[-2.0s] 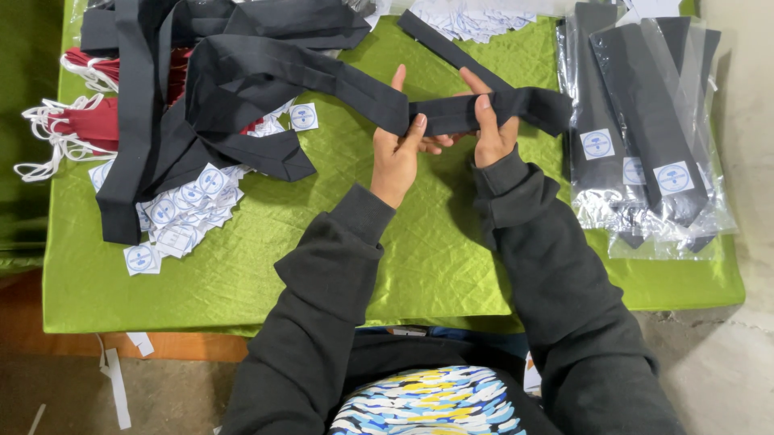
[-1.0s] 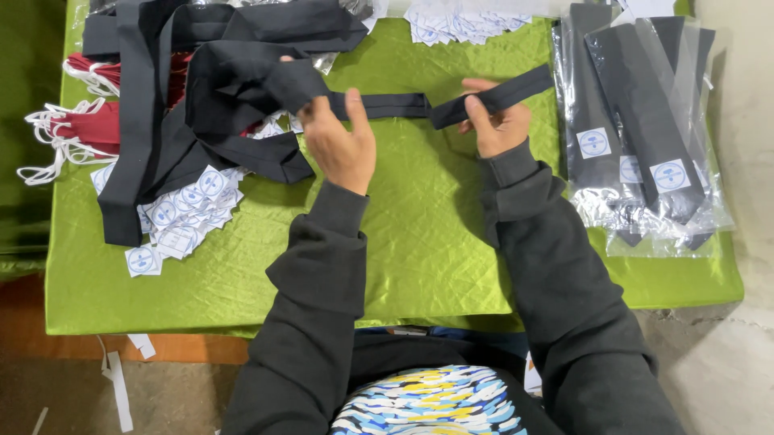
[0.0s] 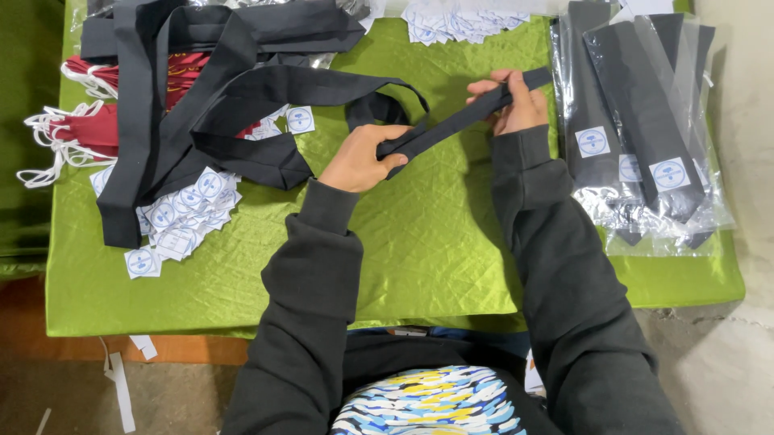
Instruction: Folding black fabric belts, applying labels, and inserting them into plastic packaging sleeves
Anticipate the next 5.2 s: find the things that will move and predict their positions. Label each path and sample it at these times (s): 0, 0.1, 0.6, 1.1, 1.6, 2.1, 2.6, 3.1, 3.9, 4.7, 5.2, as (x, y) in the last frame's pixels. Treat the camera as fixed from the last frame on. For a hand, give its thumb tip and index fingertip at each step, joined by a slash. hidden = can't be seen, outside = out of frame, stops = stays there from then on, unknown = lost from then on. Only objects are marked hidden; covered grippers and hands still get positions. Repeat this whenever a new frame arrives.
black fabric necktie-style belt: (399, 87) (397, 79) (389, 84) (399, 97) (393, 98) (421, 90) (399, 116) (375, 109) (404, 127) (383, 150) (405, 138)
left hand: (407, 157)/(417, 130) (391, 153)/(399, 126) (395, 113)/(386, 75) (397, 118)/(362, 74) (382, 120)/(381, 88) (430, 151)/(447, 138) (378, 135)/(394, 82) (348, 107)/(358, 86) (380, 97)/(389, 128) (386, 119)/(395, 101) (384, 124)/(388, 102)
right hand: (517, 72)/(492, 76) (539, 67)/(512, 70) (450, 114)/(449, 136) (405, 164)/(412, 123) (408, 156)/(419, 151) (532, 84)/(468, 70) (426, 158)/(412, 128) (494, 100)/(469, 155) (510, 81)/(520, 56) (384, 235)/(411, 191) (417, 163)/(417, 165)

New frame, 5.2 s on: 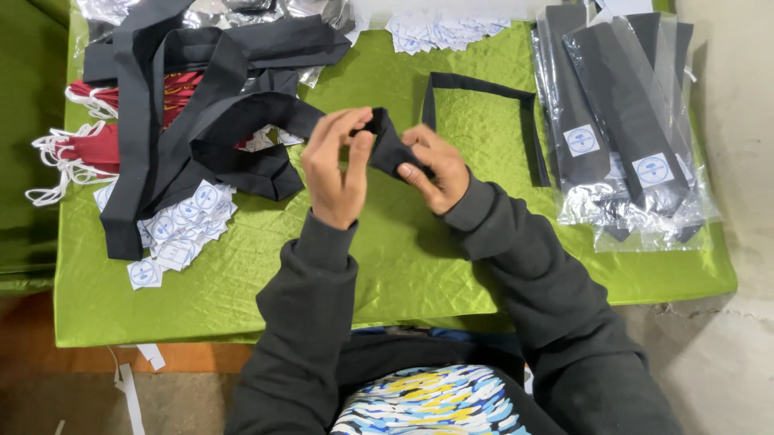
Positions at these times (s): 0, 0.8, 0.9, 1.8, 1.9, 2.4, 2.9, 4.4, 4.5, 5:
black fabric necktie-style belt: (387, 143) (238, 139) (260, 140) (323, 200) (321, 207) (315, 201) (313, 192) (322, 219) (320, 219) (356, 199)
left hand: (364, 130)/(368, 110) outside outside (114, 285)/(121, 290) (110, 294)/(113, 296) (111, 305)/(114, 309) (129, 302)/(131, 307) (135, 310)/(134, 316) (132, 310)/(132, 315) (171, 301)/(167, 293)
right hand: (401, 167)/(403, 169) (451, 170)/(446, 151) (497, 135)/(494, 105) (450, 161)/(452, 138) (455, 159)/(461, 149) (469, 124)/(471, 119) (493, 98)/(485, 79) (481, 161)/(518, 161) (483, 161)/(512, 165) (609, 41)/(623, 44)

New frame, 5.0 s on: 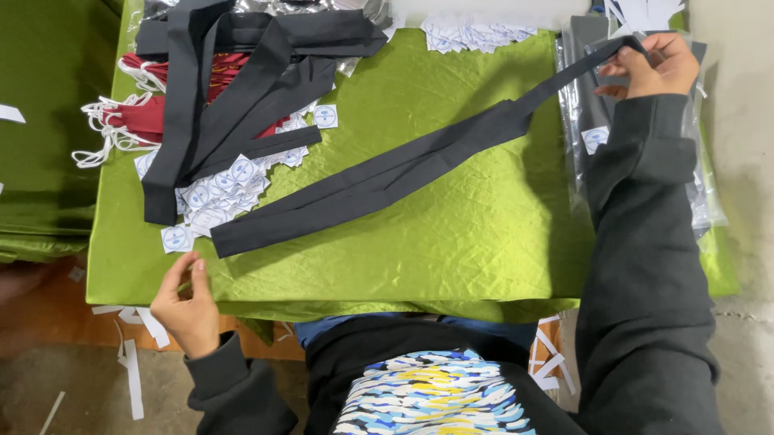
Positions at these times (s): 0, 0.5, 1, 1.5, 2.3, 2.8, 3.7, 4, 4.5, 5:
black fabric necktie-style belt: (375, 184) (375, 183) (369, 184) (371, 183) (369, 182) stops
left hand: (198, 262)/(194, 255) (231, 252)/(212, 242) (224, 265)/(205, 259) (208, 266)/(215, 270) (207, 243)/(209, 238) (442, 165)/(441, 136) (454, 173)/(451, 135) (459, 171)/(453, 132) (399, 207)/(381, 169) (228, 269)/(192, 257)
right hand: (626, 47)/(639, 50) (556, 84)/(597, 46) (521, 96)/(529, 104) (531, 97)/(540, 99) (499, 131)/(498, 99) (487, 138)/(489, 115) (443, 156)/(442, 119) (506, 110)/(512, 84) (466, 134)/(457, 110) (468, 136)/(457, 112)

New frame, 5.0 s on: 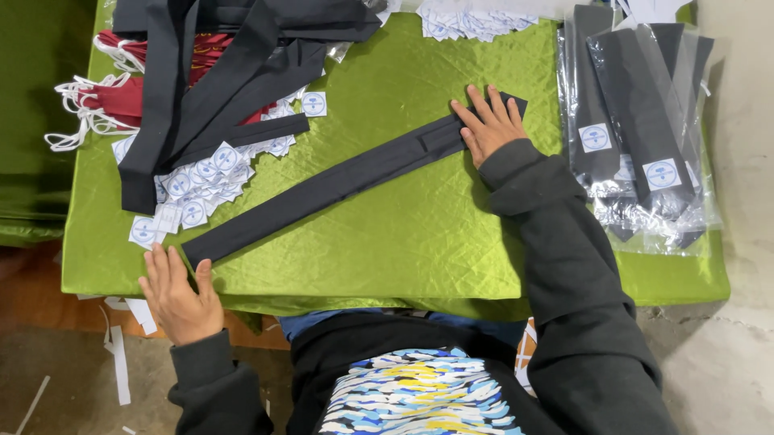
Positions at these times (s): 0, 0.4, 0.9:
black fabric necktie-style belt: (354, 176) (363, 172) (424, 144)
left hand: (210, 262)/(173, 248) (224, 245)/(216, 249) (356, 198)/(354, 167)
right hand: (463, 130)/(452, 104) (430, 153)/(431, 123) (429, 134)/(429, 124)

